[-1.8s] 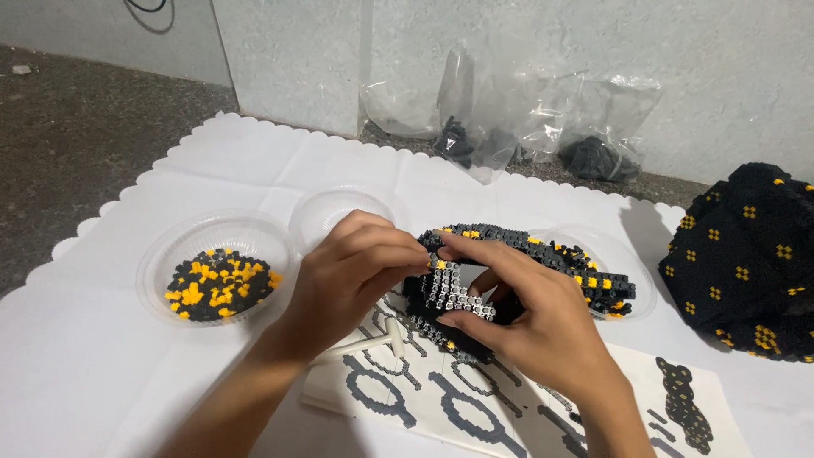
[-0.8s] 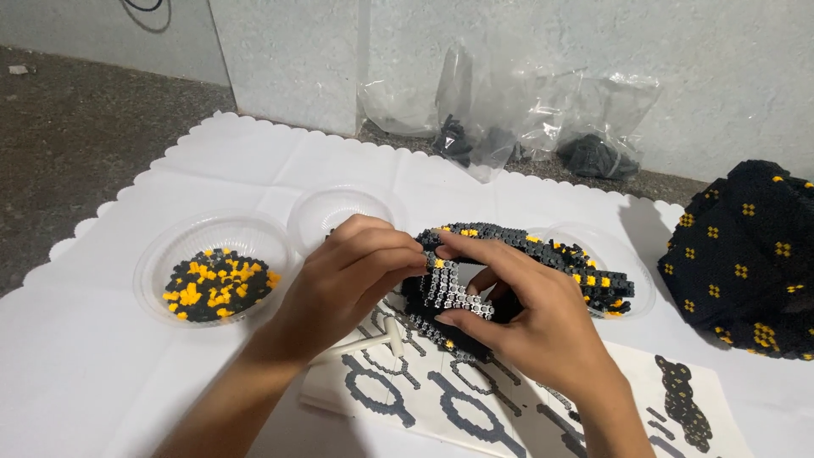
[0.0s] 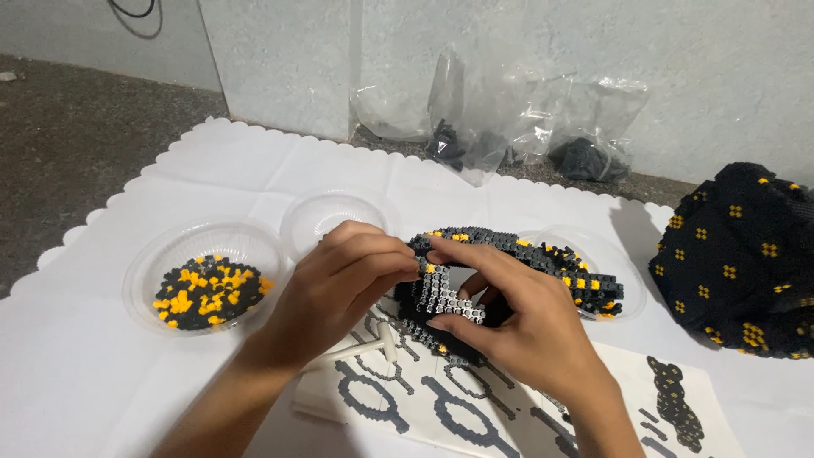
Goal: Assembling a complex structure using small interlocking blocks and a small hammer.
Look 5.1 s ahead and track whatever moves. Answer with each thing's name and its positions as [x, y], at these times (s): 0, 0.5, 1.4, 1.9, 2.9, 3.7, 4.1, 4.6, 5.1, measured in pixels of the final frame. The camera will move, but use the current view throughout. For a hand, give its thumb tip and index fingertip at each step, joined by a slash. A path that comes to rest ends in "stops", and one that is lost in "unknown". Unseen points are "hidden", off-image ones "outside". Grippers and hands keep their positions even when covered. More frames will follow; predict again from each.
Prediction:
left hand: [411, 286]/[412, 269] [412, 284]/[414, 267] [415, 266]/[425, 243] [400, 262]/[400, 212] [231, 220]/[228, 206] [227, 266]/[236, 258] [275, 201]/[282, 180] [405, 260]/[399, 245] [412, 269]/[412, 260]
right hand: [437, 332]/[431, 242] [438, 332]/[432, 242] [439, 314]/[440, 235] [445, 301]/[449, 225] [444, 306]/[457, 208] [438, 305]/[437, 230] [434, 314]/[434, 234] [443, 319]/[440, 242] [440, 323]/[431, 247]

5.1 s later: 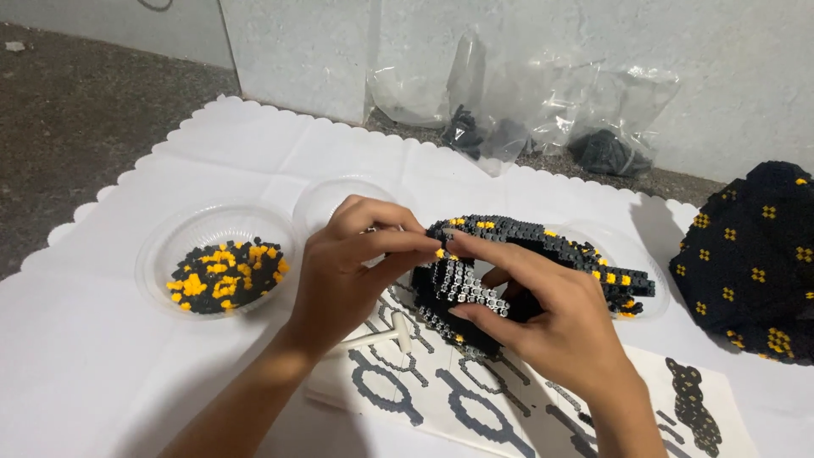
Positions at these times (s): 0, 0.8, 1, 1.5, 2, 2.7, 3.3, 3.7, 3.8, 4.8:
black and yellow hollow block structure with two protruding arms: [492, 279] [488, 280] [489, 280] [488, 280] [488, 280] [490, 278] [484, 259] stops
small white hammer: [375, 337] [375, 337] [375, 337] [375, 337] [375, 337] [367, 340] [442, 155] [455, 163] [448, 164] [429, 171]
left hand: [432, 259]/[434, 250] [426, 261]/[429, 250] [424, 262]/[429, 254] [419, 268]/[432, 254] [415, 266]/[436, 249] [340, 363]/[355, 331] [406, 171]/[426, 145] [402, 186]/[426, 159] [404, 172]/[427, 171] [378, 185]/[413, 166]
right hand: [459, 317]/[454, 237] [459, 317]/[454, 237] [456, 317]/[454, 239] [456, 319]/[451, 240] [452, 317]/[449, 240] [452, 297]/[496, 191] [455, 267]/[483, 203] [457, 258]/[478, 202] stops

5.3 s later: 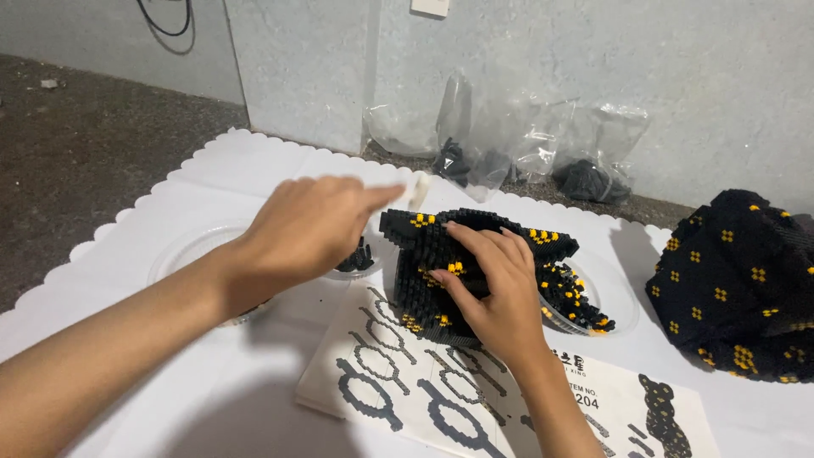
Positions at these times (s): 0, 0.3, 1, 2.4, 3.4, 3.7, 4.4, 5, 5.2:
black and yellow hollow block structure with two protruding arms: [458, 271] [459, 271] [459, 273] [460, 320] [464, 317] stops
small white hammer: [410, 192] [412, 203] [406, 209] [427, 283] [456, 282] [436, 298] [451, 272] [461, 277] [460, 280]
left hand: [370, 196]/[399, 192] [373, 199]/[402, 191] [373, 220]/[398, 206] [405, 303]/[377, 324] [412, 301]/[440, 262] [391, 310]/[413, 291] [408, 293]/[447, 248] [410, 292]/[460, 248] [416, 295]/[456, 252]
right hand: [435, 272]/[448, 225] [434, 271]/[447, 226] [433, 274]/[448, 226] [453, 326]/[454, 259] [451, 335]/[448, 254] [452, 328]/[445, 254] [454, 329]/[449, 264] stops

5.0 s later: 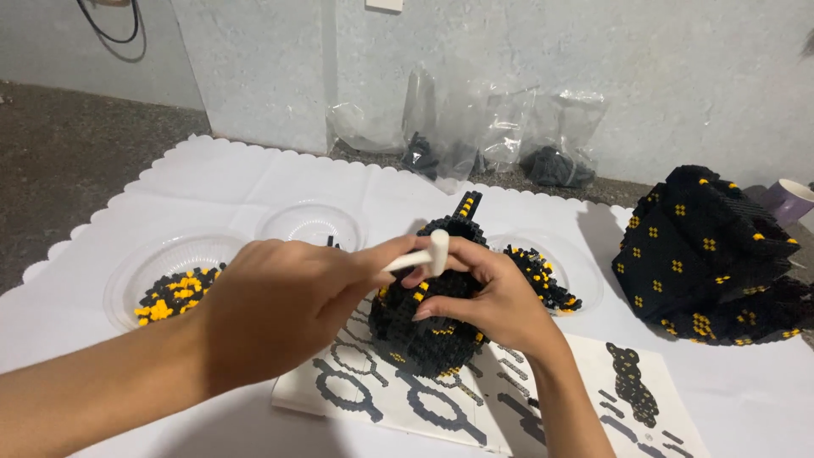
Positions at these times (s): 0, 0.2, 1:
small white hammer: [412, 260] [411, 262] [424, 244]
left hand: [371, 280]/[417, 234] [377, 283]/[414, 238] [386, 267]/[409, 224]

